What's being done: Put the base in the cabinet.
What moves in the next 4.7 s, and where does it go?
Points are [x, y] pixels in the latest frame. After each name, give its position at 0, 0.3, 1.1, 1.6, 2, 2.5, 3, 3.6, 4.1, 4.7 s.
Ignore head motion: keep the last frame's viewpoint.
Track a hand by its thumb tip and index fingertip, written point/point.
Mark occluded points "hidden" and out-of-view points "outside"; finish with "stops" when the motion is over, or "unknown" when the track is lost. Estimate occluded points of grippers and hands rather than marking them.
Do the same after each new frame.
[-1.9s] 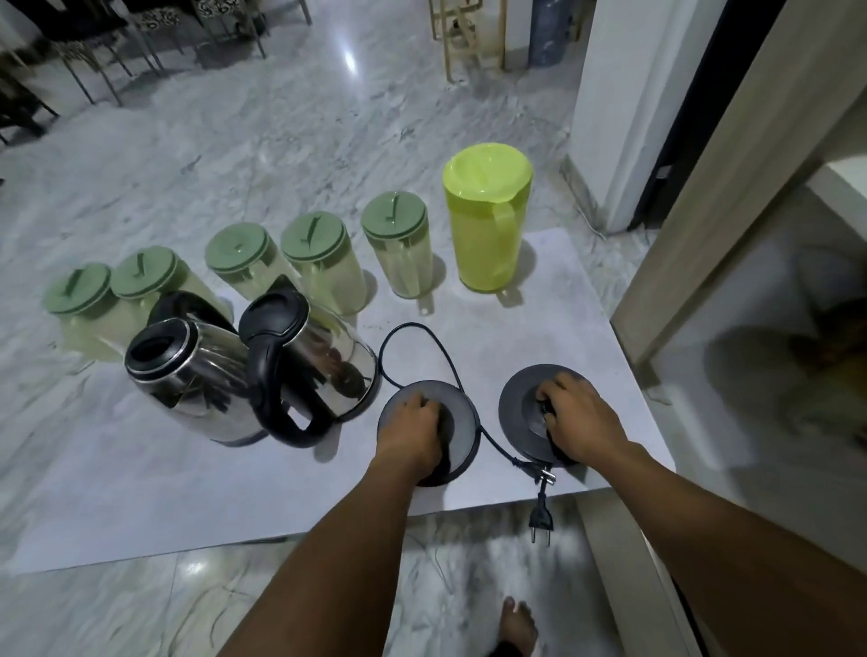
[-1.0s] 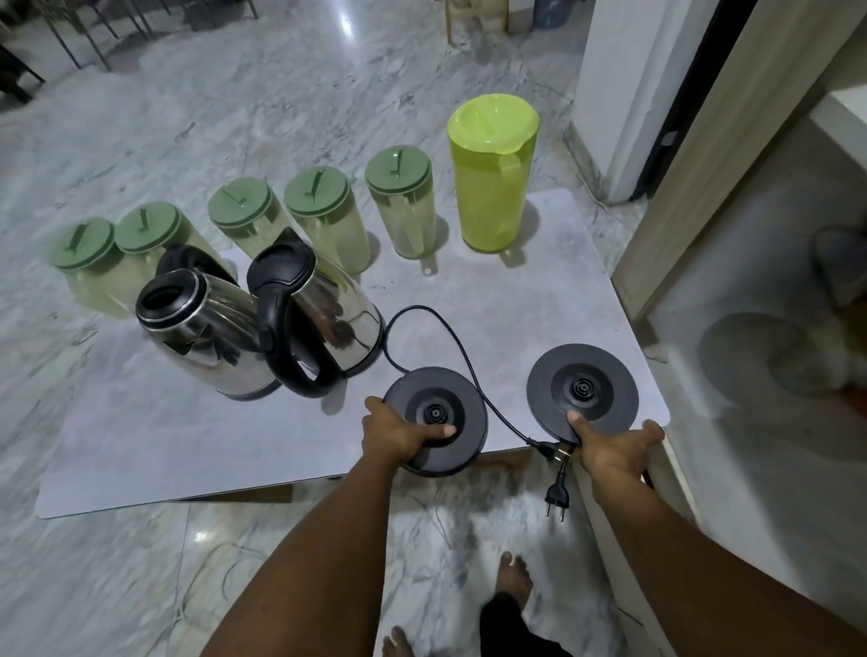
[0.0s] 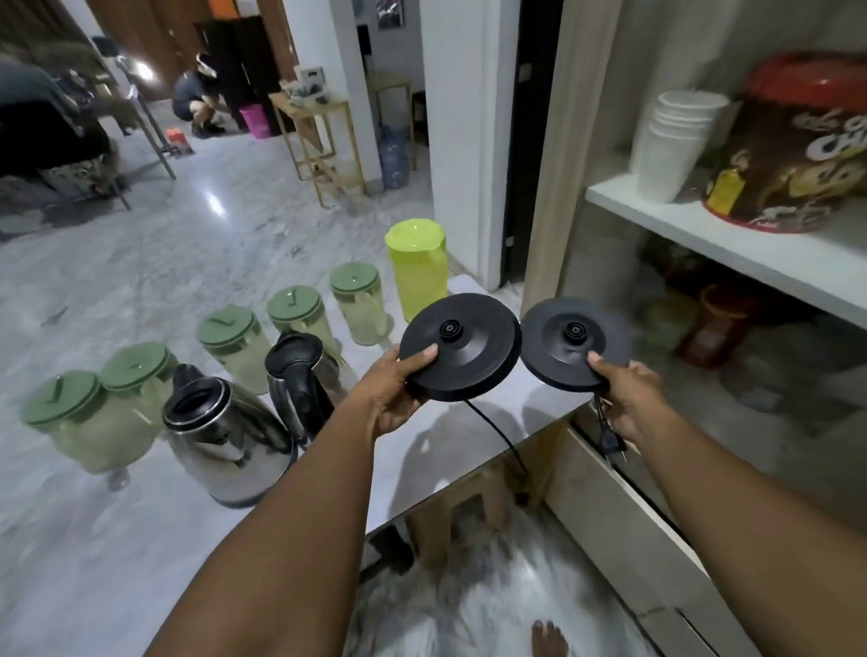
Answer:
black kettle base with long cord: [459, 345] [551, 330] hidden hidden outside outside outside outside outside outside
black kettle base with short cord: [576, 343] [706, 349] hidden hidden hidden hidden hidden hidden hidden hidden
left hand: [438, 351]/[436, 339] [523, 333]/[526, 314] unknown
right hand: [587, 354]/[595, 357] [716, 364]/[720, 367] unknown

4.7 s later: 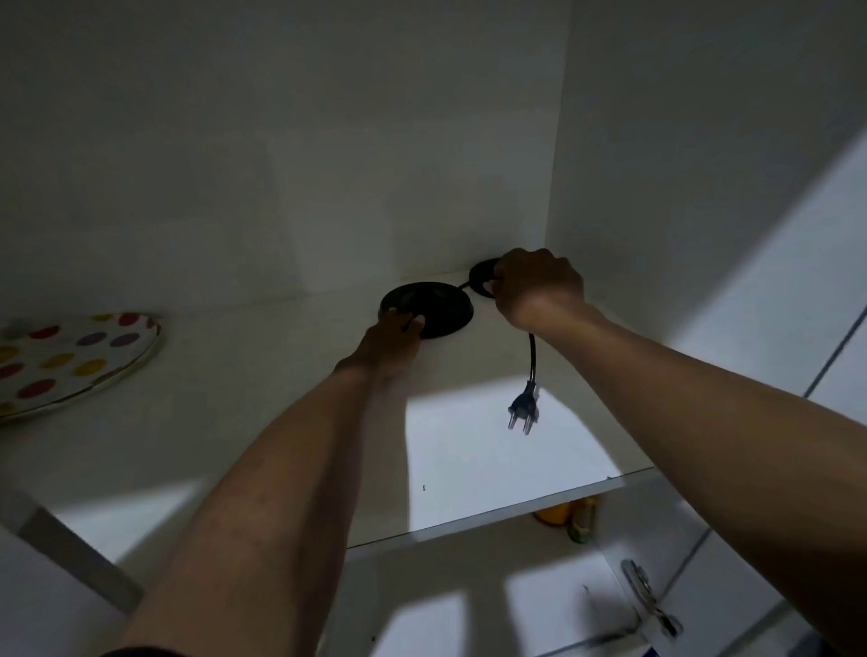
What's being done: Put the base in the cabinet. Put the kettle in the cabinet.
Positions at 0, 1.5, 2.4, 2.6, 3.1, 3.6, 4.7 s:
black kettle base with long cord: [425, 309] [423, 291] [443, 289] stops
left hand: [420, 324]/[409, 312] [417, 323]/[403, 292] [446, 322]/[424, 296] [446, 322]/[422, 295] [465, 322]/[432, 284] [276, 421]/[231, 381] unknown
right hand: [499, 280]/[505, 274] [495, 315]/[490, 283] [506, 309]/[523, 285] [510, 310]/[525, 284] [529, 321]/[536, 274] [389, 403]/[363, 339] unknown

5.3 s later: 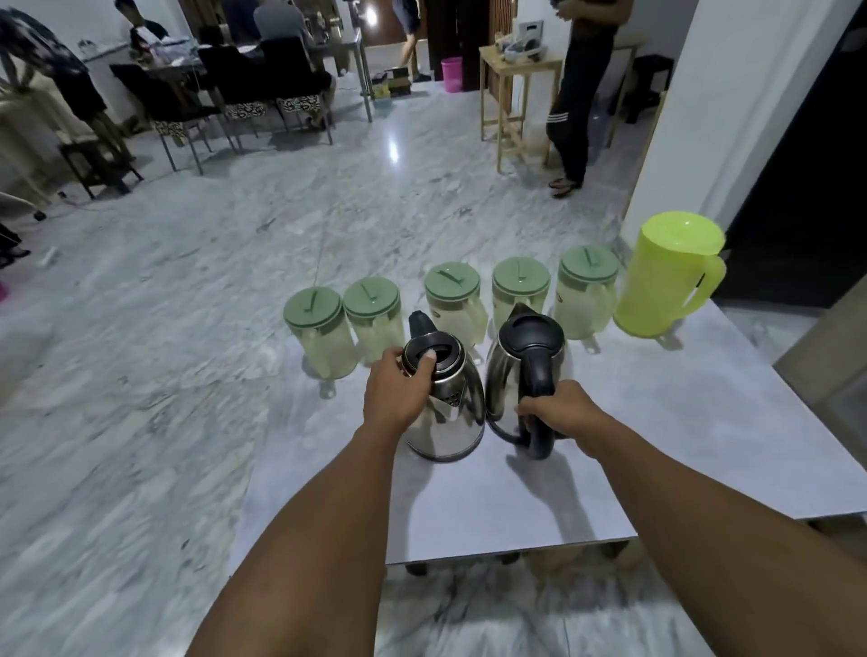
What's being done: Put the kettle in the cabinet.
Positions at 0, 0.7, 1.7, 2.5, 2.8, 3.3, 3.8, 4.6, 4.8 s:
steel kettle with silver-rimmed lid: [442, 396] [455, 433] outside hidden hidden hidden hidden hidden hidden
steel kettle with black lid: [524, 379] [547, 408] outside hidden hidden hidden hidden hidden hidden
left hand: [433, 353]/[411, 353] [412, 402]/[418, 362] outside/[652, 646] unknown
right hand: [518, 412]/[529, 411] [558, 444]/[559, 448] outside unknown

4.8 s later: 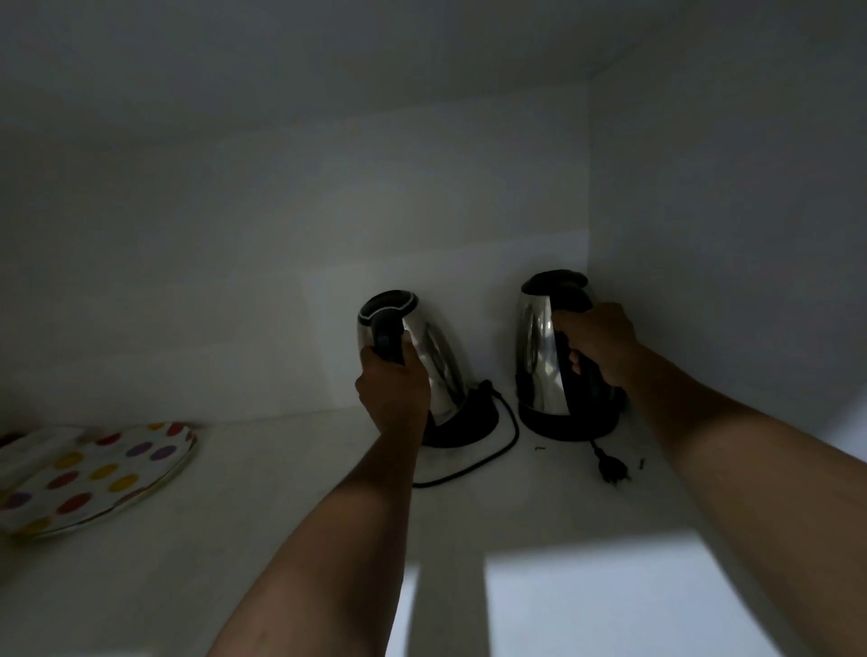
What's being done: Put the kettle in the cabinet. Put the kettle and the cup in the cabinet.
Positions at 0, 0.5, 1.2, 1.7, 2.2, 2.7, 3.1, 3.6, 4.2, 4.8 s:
steel kettle with silver-rimmed lid: [416, 366] [444, 361] [444, 370] [443, 369] [436, 367] stops
left hand: [401, 335]/[383, 351] [450, 323]/[436, 341] [444, 329]/[428, 339] [444, 337]/[405, 343] [374, 509]/[336, 458] unknown
right hand: [556, 321]/[565, 339] [558, 322]/[565, 343] [556, 326]/[566, 345] [555, 332]/[610, 322] [513, 464]/[541, 463] unknown

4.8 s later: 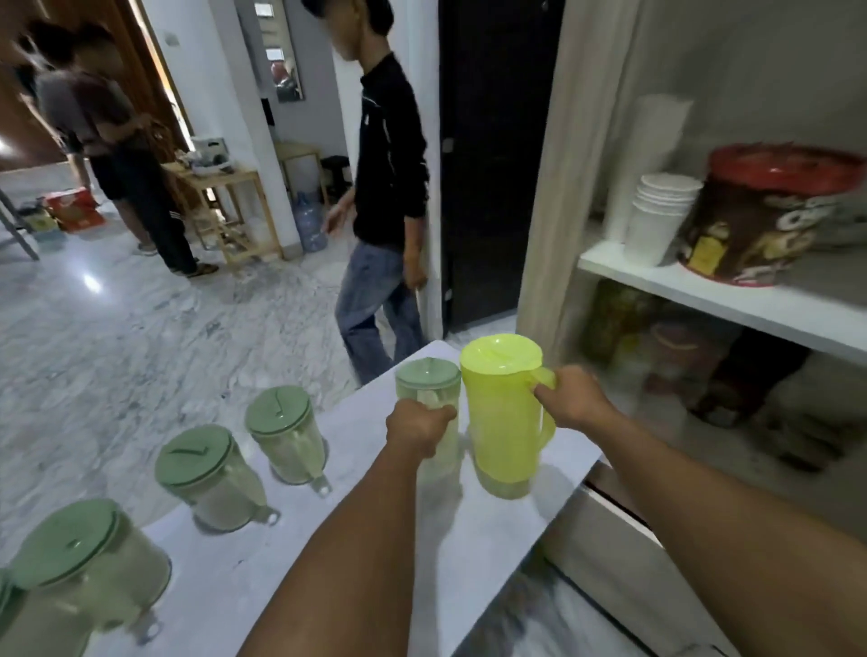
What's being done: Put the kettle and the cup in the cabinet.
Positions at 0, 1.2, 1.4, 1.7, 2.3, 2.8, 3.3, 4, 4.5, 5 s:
lime-yellow plastic pitcher: [504, 413] hidden outside outside outside outside outside hidden hidden hidden
small clear jug with green lid: [429, 413] outside outside outside outside outside outside hidden hidden hidden
left hand: [457, 409]/[438, 423] outside outside outside outside outside outside [458, 551]/[455, 575] [241, 508]/[223, 521] [268, 475]/[264, 477]

